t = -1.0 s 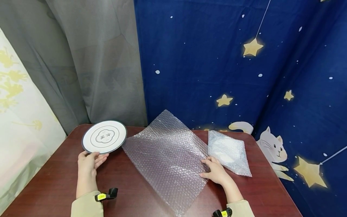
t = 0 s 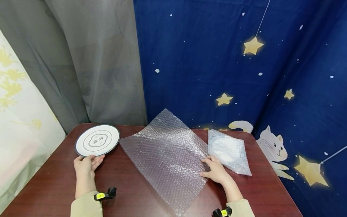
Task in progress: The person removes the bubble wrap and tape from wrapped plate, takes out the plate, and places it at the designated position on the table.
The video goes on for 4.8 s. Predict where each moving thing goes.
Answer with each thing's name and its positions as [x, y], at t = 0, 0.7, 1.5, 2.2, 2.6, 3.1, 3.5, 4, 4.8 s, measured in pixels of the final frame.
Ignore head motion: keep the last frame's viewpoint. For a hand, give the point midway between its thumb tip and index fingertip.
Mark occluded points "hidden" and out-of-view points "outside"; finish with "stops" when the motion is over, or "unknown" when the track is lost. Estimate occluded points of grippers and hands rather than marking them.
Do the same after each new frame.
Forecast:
left hand: [85, 156] [85, 158] [87, 159] [85, 160] [86, 160] [95, 161] [103, 161] [122, 150] [156, 146]

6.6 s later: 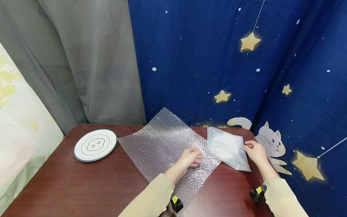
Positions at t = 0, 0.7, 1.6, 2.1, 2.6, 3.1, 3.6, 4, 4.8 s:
bubble-wrapped green-rimmed plate: [227, 148] [227, 148] [227, 148] [227, 148] [228, 149] [229, 149] [230, 150] [233, 150] [239, 147]
left hand: [197, 154] [210, 160] [225, 166] [228, 164] [228, 165] [228, 165] [228, 164] [230, 164] [233, 159]
right hand: [243, 145] [245, 146] [242, 146] [240, 147] [241, 152] [241, 154] [242, 155] [247, 155] [254, 156]

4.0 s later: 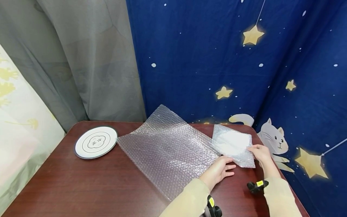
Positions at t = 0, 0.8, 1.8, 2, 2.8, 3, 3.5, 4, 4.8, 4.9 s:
bubble-wrapped green-rimmed plate: [233, 145] [239, 142] [242, 141] [241, 140] [231, 138] [227, 138] [216, 140] [206, 142] [187, 145] [186, 145]
left hand: [230, 159] [233, 154] [231, 149] [229, 149] [215, 149] [211, 148] [199, 151] [189, 152] [168, 157] [167, 157]
right hand: [246, 150] [253, 150] [257, 147] [256, 146] [247, 145] [244, 146] [232, 148] [221, 149] [203, 151] [201, 152]

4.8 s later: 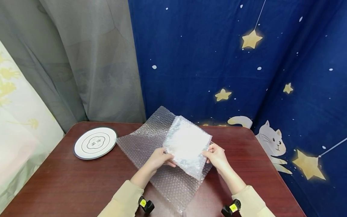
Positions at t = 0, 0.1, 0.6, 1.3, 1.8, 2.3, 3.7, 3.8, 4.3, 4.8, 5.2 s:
bubble-wrapped green-rimmed plate: [187, 146] [186, 146] [178, 147] stops
left hand: [168, 158] [167, 158] [160, 152] [156, 155] [156, 157] [156, 156] [158, 153] stops
right hand: [202, 153] [201, 153] [192, 153] [190, 154] [191, 156] [191, 154] [191, 153] [191, 153] [192, 145] [182, 138] [175, 136]

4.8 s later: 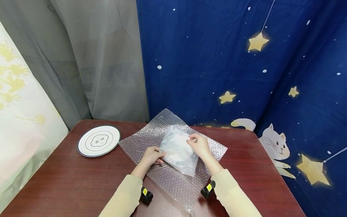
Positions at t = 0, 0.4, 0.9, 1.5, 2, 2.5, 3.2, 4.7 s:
right hand: [185, 139] [178, 137] [169, 139] [166, 141] [166, 144] [166, 144] [167, 143] [173, 148]

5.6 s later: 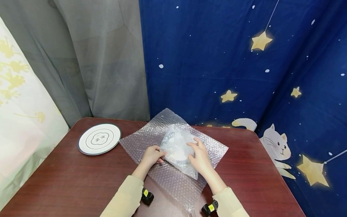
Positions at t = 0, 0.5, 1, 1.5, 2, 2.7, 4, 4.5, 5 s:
left hand: [161, 153] [161, 154] [161, 153] [161, 152] [161, 153] [161, 151] [159, 148] [158, 148] [154, 151]
right hand: [186, 150] [194, 149] [202, 152] [208, 152] [212, 156] [212, 157] [210, 153] stops

